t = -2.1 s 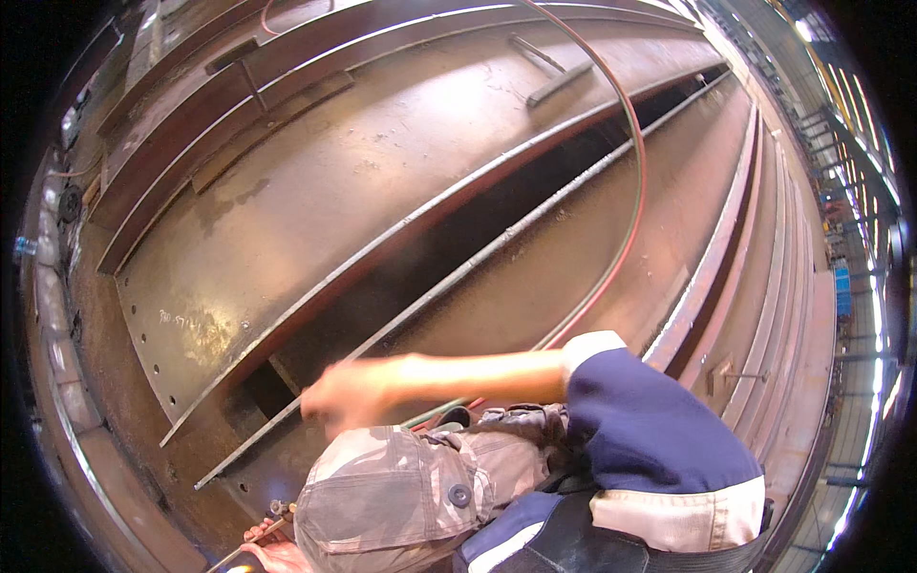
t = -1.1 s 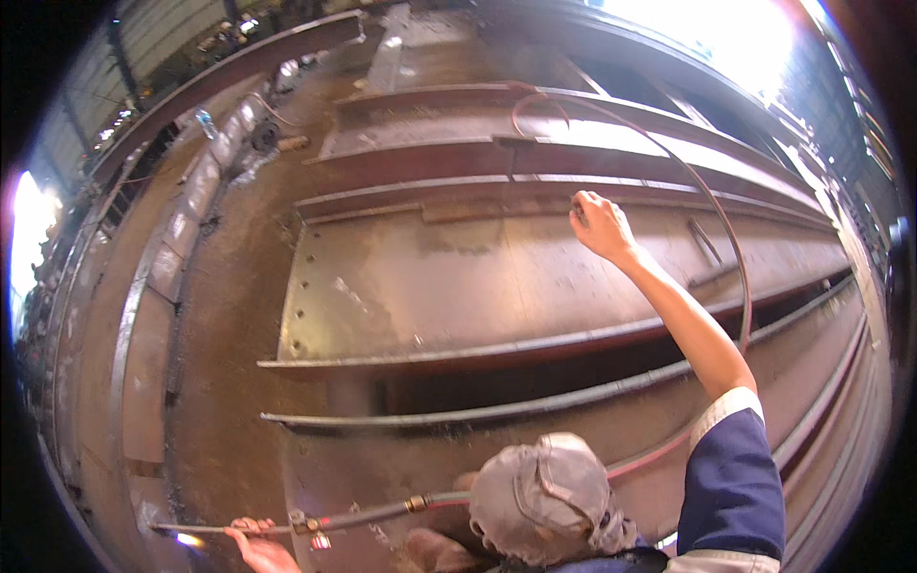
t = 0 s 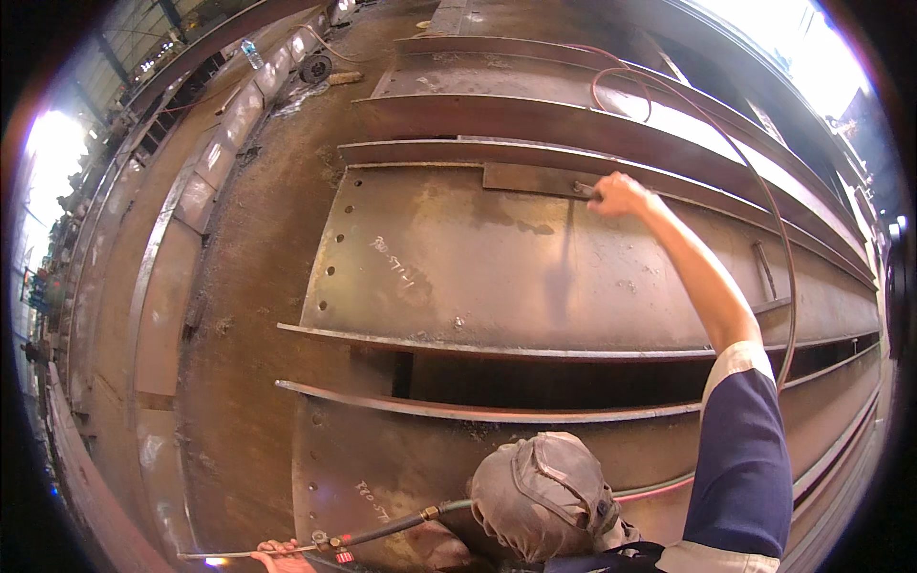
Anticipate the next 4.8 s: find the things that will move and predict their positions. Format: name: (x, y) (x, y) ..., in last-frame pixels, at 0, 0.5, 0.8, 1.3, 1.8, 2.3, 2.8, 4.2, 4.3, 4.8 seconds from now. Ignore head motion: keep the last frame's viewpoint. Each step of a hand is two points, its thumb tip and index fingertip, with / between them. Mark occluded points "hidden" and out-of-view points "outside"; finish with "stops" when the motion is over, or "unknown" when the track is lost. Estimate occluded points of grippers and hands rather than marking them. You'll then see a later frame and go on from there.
gas cutting torch with hose: (308, 547) (310, 560) (316, 557) (314, 560) (312, 569) (313, 556) (318, 558) outside outside (317, 563)
flat steel guide bar with T-handle: (573, 186) (569, 289) (556, 341) (552, 413) (465, 453) (451, 452) (333, 420) (324, 419) (330, 427) (442, 448)
left hand: (254, 550)/(271, 545) (251, 569)/(269, 565) (255, 571)/(270, 563) (262, 571)/(278, 564) outside/(288, 569) (269, 563)/(285, 558) (270, 565)/(286, 560) outside outside (277, 571)/(291, 565)
right hand: (593, 206)/(601, 198) (591, 255)/(606, 263) (583, 325)/(608, 320) (661, 376)/(681, 346) (483, 428)/(516, 431) (465, 459)/(478, 442) (281, 396)/(292, 381) (265, 397)/(274, 384) (282, 411)/(293, 399) (458, 437)/(463, 427)

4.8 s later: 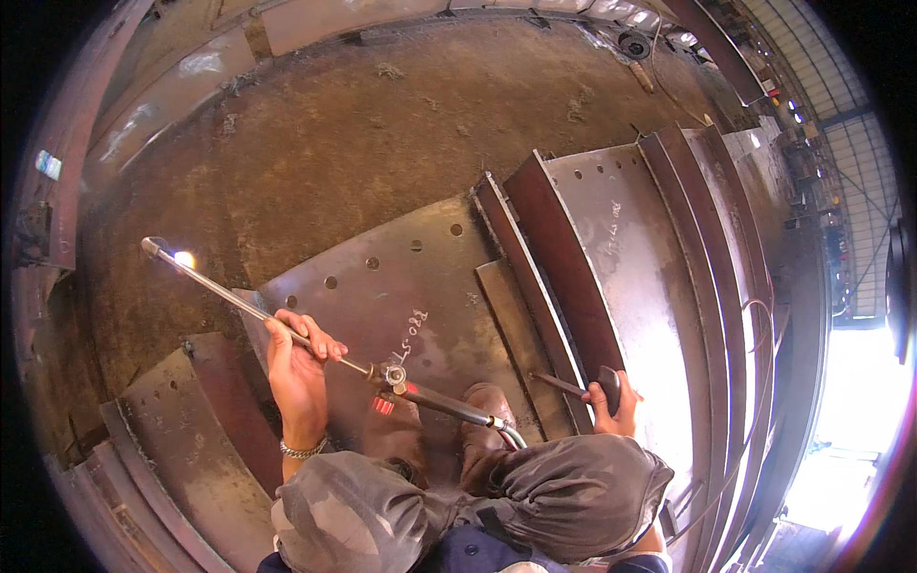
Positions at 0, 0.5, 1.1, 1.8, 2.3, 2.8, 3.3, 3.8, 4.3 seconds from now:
gas cutting torch with hose: (347, 362) (334, 381) (363, 349) (444, 307) (485, 285) (554, 390) (526, 411) (507, 367) (489, 380)
flat steel guide bar with T-handle: (533, 374) (484, 264) (552, 416) (567, 430) stops
left hand: (268, 318)/(299, 331) (253, 345)/(287, 355) (285, 297)/(320, 318) (413, 254)/(439, 283) (486, 214)/(485, 250) (197, 549)/(202, 553) unknown
right hand: (593, 386)/(599, 382) (514, 209)/(532, 221) (603, 451)/(618, 440) (493, 413)/(489, 355) (510, 380)/(499, 362) (551, 486)/(550, 483) (513, 481)/(512, 467) (505, 442)/(503, 432) (496, 446)/(490, 448)

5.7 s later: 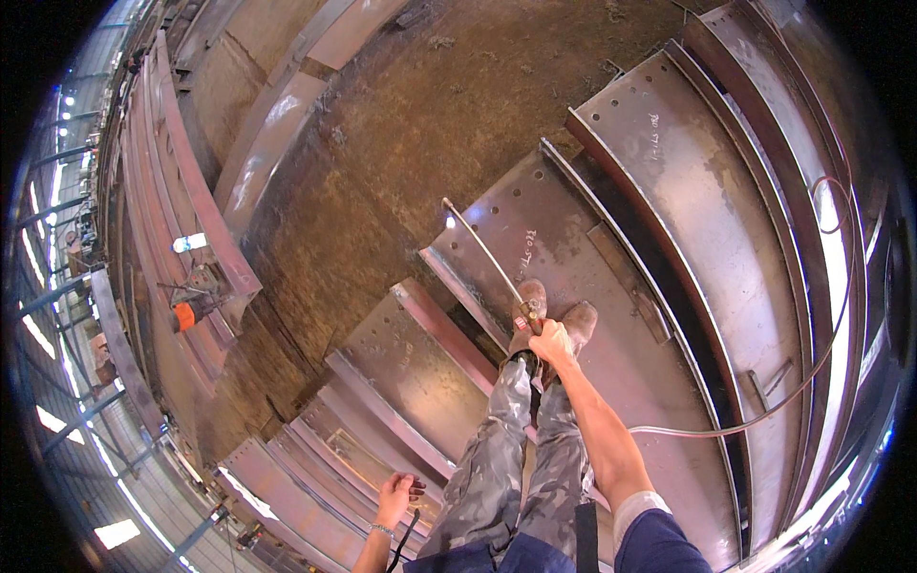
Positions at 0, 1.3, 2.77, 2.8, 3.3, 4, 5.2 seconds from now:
gas cutting torch with hose: (516, 294) (743, 358) (868, 194) (867, 179) outside outside outside
flat steel guide bar with T-handle: (632, 288) (632, 288) (521, 269) (516, 270) (505, 269) (506, 212) (499, 208)
left hand: (407, 474)/(415, 478) (568, 330)/(555, 336) (578, 301)/(570, 303) (576, 301)/(569, 303) (521, 291)/(521, 297) (481, 255)/(496, 255) (441, 236)/(460, 234)
right hand: (538, 336)/(540, 331) (703, 427)/(704, 412) (862, 288)/(863, 272) (868, 271)/(869, 258) (756, 34)/(749, 32) (670, 0)/outside (615, 13)/(615, 2)

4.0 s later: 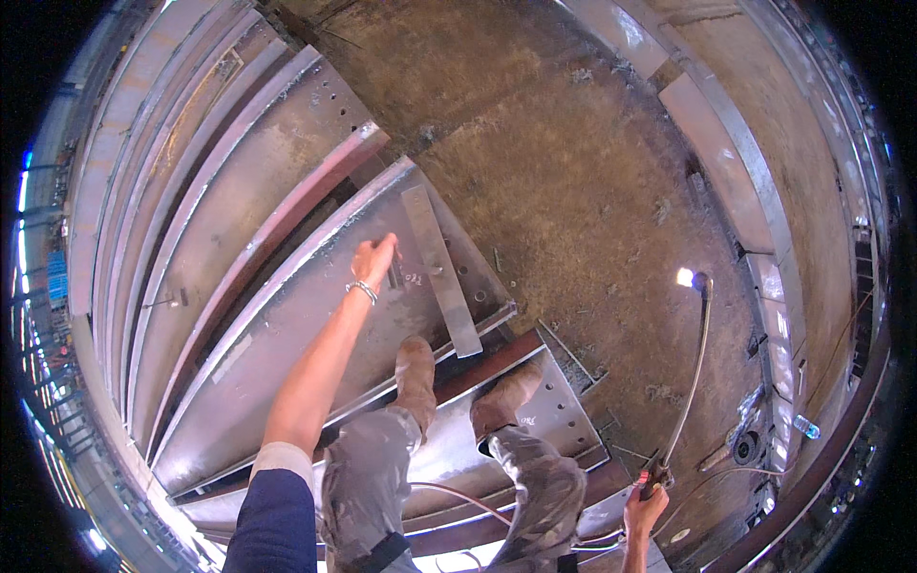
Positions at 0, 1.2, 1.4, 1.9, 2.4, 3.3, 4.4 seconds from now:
gas cutting torch with hose: (675, 434) (668, 395) (648, 357) (603, 290) (586, 281) (616, 313) (621, 309)
flat steel guide bar with T-handle: (438, 269) (449, 257) (450, 255) (449, 251) (457, 247) (460, 246) (452, 244)
left hand: (392, 239)/(393, 253) (416, 197)/(417, 217) (426, 197)/(427, 210) (411, 206)/(412, 210) (424, 216)/(432, 225) (418, 207)/(415, 228) (422, 216)/(421, 234)
right hand: (635, 488)/(646, 490) (627, 446)/(637, 451) (618, 411)/(629, 406) (587, 347)/(594, 339) (571, 327)/(578, 322) (582, 360)/(588, 354) (589, 361)/(592, 352)

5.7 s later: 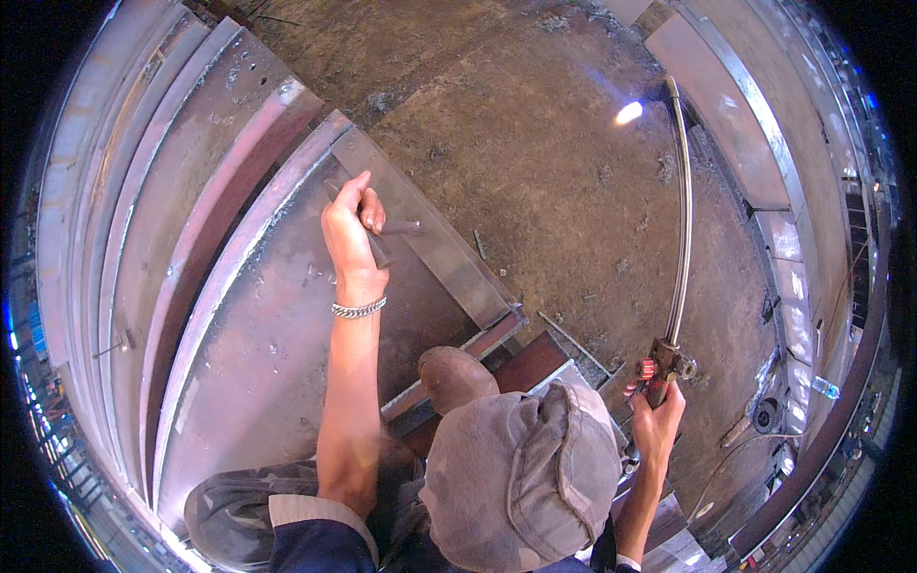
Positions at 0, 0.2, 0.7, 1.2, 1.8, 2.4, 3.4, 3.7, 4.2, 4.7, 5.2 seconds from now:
gas cutting torch with hose: (676, 312) (675, 310) (658, 314) (651, 313) (649, 314) (649, 317) (648, 316) (648, 313) (639, 311) (635, 311) (630, 310)
left hand: (359, 175)/(361, 204) (354, 176)/(359, 203) (354, 168)/(351, 194) (357, 173)/(349, 203) (356, 174)/(355, 196) (356, 175)/(347, 203) (358, 175)/(348, 204) (358, 178)/(351, 205) (361, 178)/(355, 209) (360, 176)/(349, 208) (339, 152)/(343, 170)
right hand: (639, 390)/(642, 379) (635, 386)/(639, 376) (626, 392)/(634, 382) (622, 389)/(630, 377) (620, 391)/(630, 377) (621, 392)/(630, 379) (619, 391)/(629, 377) (621, 388)/(630, 377) (615, 387)/(625, 376) stops

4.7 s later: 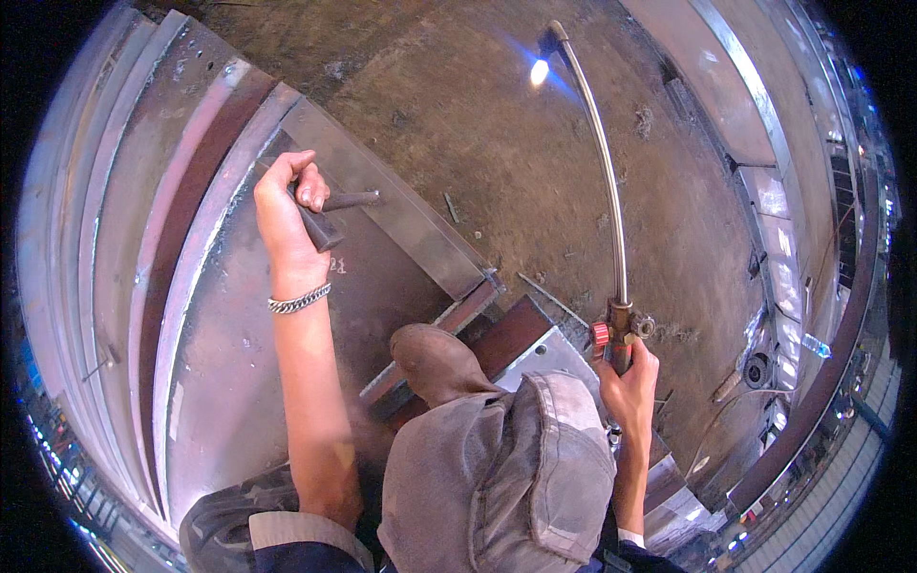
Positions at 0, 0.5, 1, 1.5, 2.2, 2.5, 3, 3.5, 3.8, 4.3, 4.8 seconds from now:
gas cutting torch with hose: (620, 272) (615, 272) (608, 260) (641, 203) (607, 48) outside hidden hidden hidden hidden hidden
flat steel guide bar with T-handle: (380, 196) (380, 197) (386, 224) stops
left hand: (300, 150)/(290, 187) (275, 127)/(282, 146) (191, 122)/(213, 134) unknown
right hand: (600, 357)/(610, 341) (599, 354)/(610, 341) (594, 347)/(607, 340) (603, 314)/(618, 305) (599, 328)/(578, 278) (548, 295)/(521, 224) unknown

